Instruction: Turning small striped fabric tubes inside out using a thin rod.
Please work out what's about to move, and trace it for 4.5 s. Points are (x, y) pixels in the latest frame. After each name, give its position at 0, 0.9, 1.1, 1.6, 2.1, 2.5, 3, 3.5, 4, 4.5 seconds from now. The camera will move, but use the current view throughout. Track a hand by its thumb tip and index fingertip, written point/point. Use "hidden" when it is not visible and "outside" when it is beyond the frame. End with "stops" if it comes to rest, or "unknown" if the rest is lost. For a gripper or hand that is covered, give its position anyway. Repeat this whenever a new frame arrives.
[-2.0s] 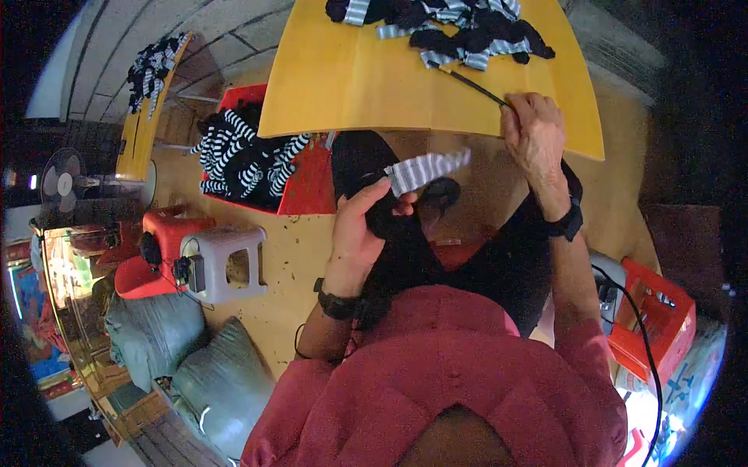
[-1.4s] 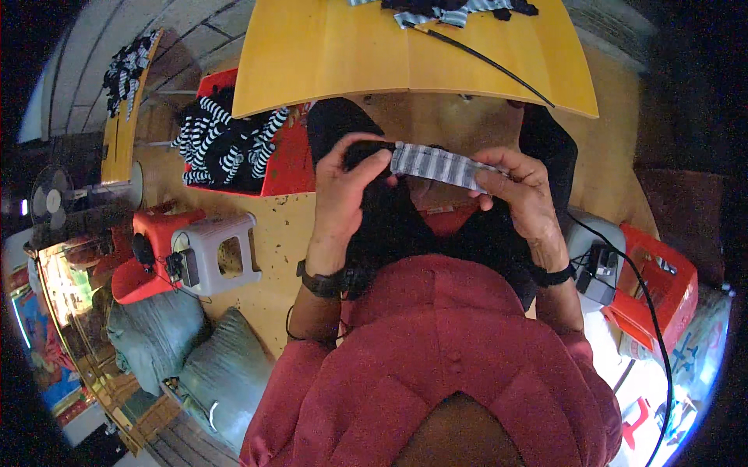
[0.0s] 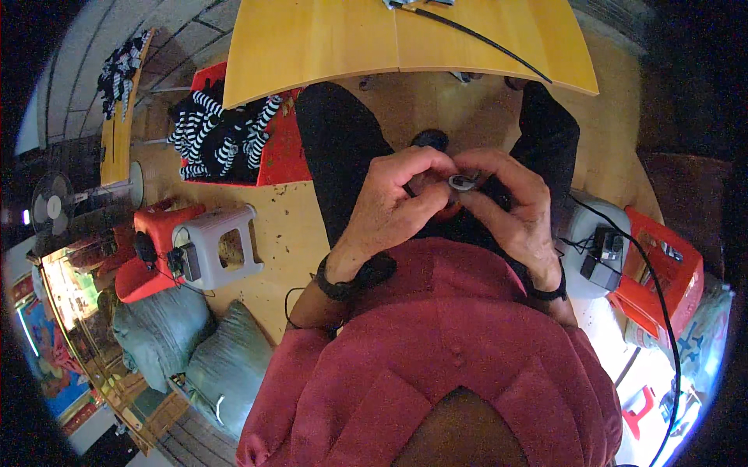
black-and-white striped fabric tube with black end: (462, 183) (461, 172) (460, 177) (465, 184) (460, 166) (456, 177) (462, 178) (457, 169) (469, 182) (462, 160)
left hand: (446, 186)/(452, 174) (460, 175)/(455, 181) (455, 176)/(454, 181) (458, 194)/(457, 187) (460, 195)/(452, 188) (452, 184)/(447, 174) (464, 190)/(455, 174) (457, 189)/(453, 180) stops
right hand: (473, 185)/(476, 158) (469, 193)/(475, 178) (470, 196)/(473, 179) (471, 196)/(469, 187) (469, 197)/(464, 196) (466, 194)/(464, 190) (467, 193)/(466, 187) (477, 193)/(476, 185) (483, 190)/(487, 184) (470, 191)/(476, 179)

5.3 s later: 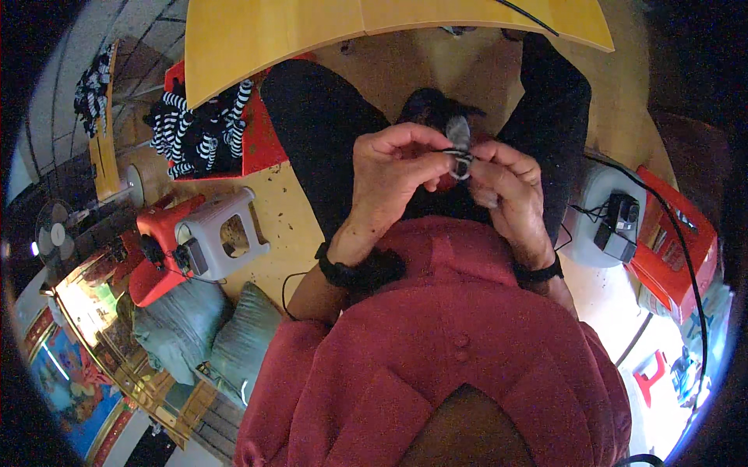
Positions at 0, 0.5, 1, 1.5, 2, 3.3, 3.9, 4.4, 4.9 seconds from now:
black-and-white striped fabric tube with black end: (458, 138) (447, 130) (472, 120) (462, 152) (453, 134) (453, 132) (449, 125) (456, 126) (457, 144)
left hand: (449, 163)/(446, 147) (443, 143)/(437, 136) (457, 159)/(450, 139) (452, 145)/(450, 134) (440, 154)/(434, 135) (445, 148)/(438, 140) (443, 156)/(439, 139) (438, 155)/(433, 139) (442, 165)/(443, 144)
right hand: (477, 165)/(469, 159) (459, 171)/(462, 162) (477, 155)/(477, 147) (475, 164)/(476, 156) (475, 163)/(478, 154) (465, 166)/(470, 156) (475, 160)/(478, 147) (466, 173)/(472, 156) (480, 155)/(477, 145)

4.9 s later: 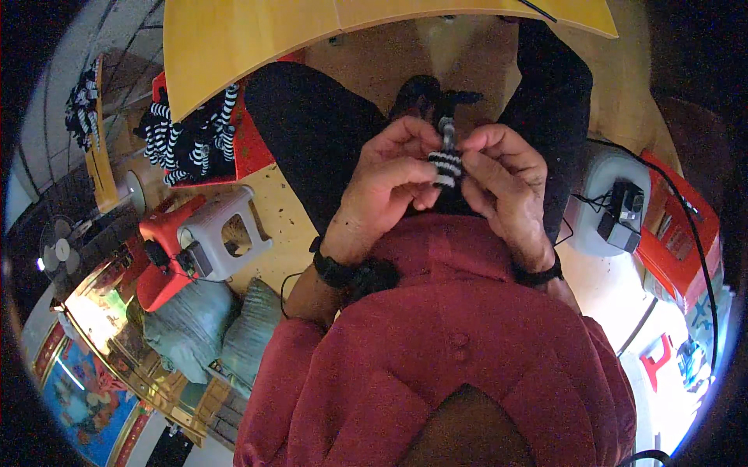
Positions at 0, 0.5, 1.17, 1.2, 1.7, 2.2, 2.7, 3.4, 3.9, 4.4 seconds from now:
black-and-white striped fabric tube with black end: (448, 145) (449, 154) (448, 161) (448, 161) (450, 164) (446, 169) (450, 180) (445, 188) (449, 190) (440, 181)
left hand: (433, 168)/(432, 146) (445, 194)/(448, 161) (447, 181)/(433, 173) (445, 179)/(431, 171) (437, 177)/(432, 163) (428, 167)/(422, 155) (439, 178)/(430, 165) (440, 173)/(428, 157) (444, 179)/(443, 159) (431, 158)/(421, 144)
right hand: (473, 156)/(469, 145) (470, 171)/(480, 143) (462, 180)/(477, 152) (462, 178)/(478, 150) (473, 174)/(485, 140) (464, 174)/(480, 153) (466, 175)/(467, 159) (475, 195)/(478, 183) (474, 179)/(481, 168) (469, 174)/(475, 164)

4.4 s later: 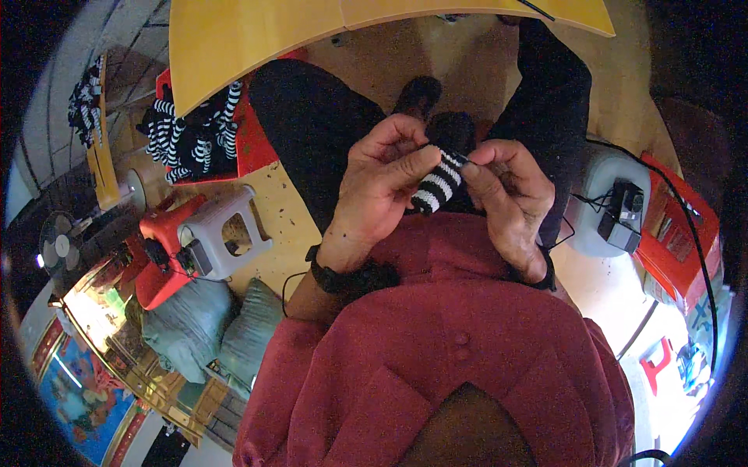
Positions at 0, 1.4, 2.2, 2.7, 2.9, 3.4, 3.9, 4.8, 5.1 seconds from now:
black-and-white striped fabric tube with black end: (441, 175) (425, 187) (363, 99) (295, 95) (290, 90) (298, 96) (256, 118) (394, 89) (386, 122)
thin black rod: (536, 8) (536, 8) outside (431, 30) (440, 129) (441, 136) (428, 140) hidden hidden
left hand: (432, 152)/(422, 138) (434, 151)/(439, 141) (318, 91)/(351, 62) (241, 77)/(269, 62) (234, 70)/(262, 55) (231, 70)/(252, 54) (190, 65)/(227, 47) (457, 133)/(460, 140) (291, 58)/(349, 73)
right hand: (469, 169)/(476, 159) (471, 171)/(475, 159) outside (535, 107)/(524, 81) (534, 188)/(525, 166) (520, 193)/(513, 172) (496, 205)/(489, 191) (481, 205)/(474, 201) (477, 207)/(471, 202)

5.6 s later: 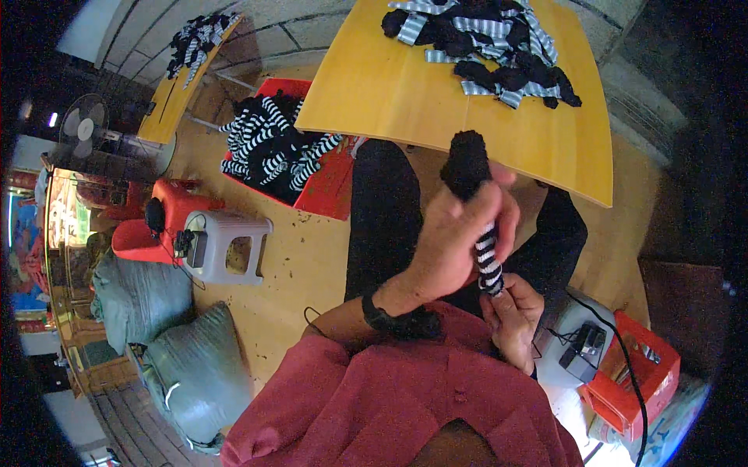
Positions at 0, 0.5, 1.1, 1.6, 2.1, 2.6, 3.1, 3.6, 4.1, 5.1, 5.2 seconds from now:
black-and-white striped fabric tube with black end: (480, 212) (486, 216) (481, 221) (509, 222) (502, 207) (475, 217) (491, 221) (475, 213) (491, 222) (493, 193) (501, 192)
left hand: (500, 196)/(514, 187) (513, 211)/(531, 232) (462, 179)/(483, 165) (494, 222)/(501, 211) (487, 202)/(483, 180) (454, 171)/(450, 161) (485, 208)/(479, 193) (460, 152)/(460, 140) (488, 197)/(486, 200) (466, 155)/(473, 149) (478, 171)/(476, 157)
right hand: (494, 291)/(487, 290) (502, 290)/(502, 279) (492, 296)/(488, 292) (507, 291)/(494, 290) (503, 278)/(494, 278) (490, 291)/(482, 286) (495, 280)/(490, 271) (495, 286)/(493, 274) (495, 285)/(486, 284) (498, 285)/(482, 292) (499, 285)/(484, 291)

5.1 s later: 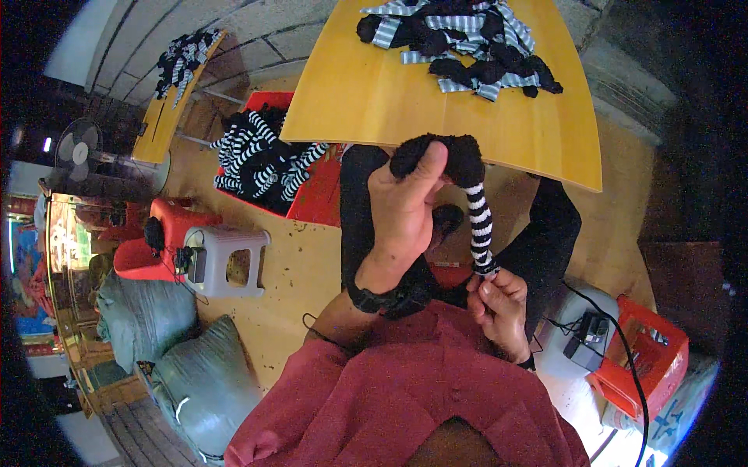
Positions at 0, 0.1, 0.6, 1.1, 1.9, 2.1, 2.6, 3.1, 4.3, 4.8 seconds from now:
black-and-white striped fabric tube with black end: (471, 187) (479, 185) (483, 186) (463, 185) (465, 185) (445, 192) (441, 192) (419, 176) (442, 205) (440, 208)
left hand: (438, 152)/(446, 145) (451, 166)/(449, 153) (469, 194)/(459, 175) (442, 153)/(469, 139) (440, 135)/(478, 133) (403, 110)/(444, 116) (410, 152)/(453, 170) (374, 146)/(410, 130) (419, 170)/(456, 172) (413, 172)/(441, 144)
right hand: (487, 279)/(472, 288) (487, 278)/(473, 286) (494, 280)/(478, 287) (479, 282)/(468, 289) (481, 283)/(463, 293) (469, 285)/(452, 295) (464, 279)/(447, 289) (452, 281)/(442, 283) (463, 288)/(449, 292) (464, 293)/(469, 271)

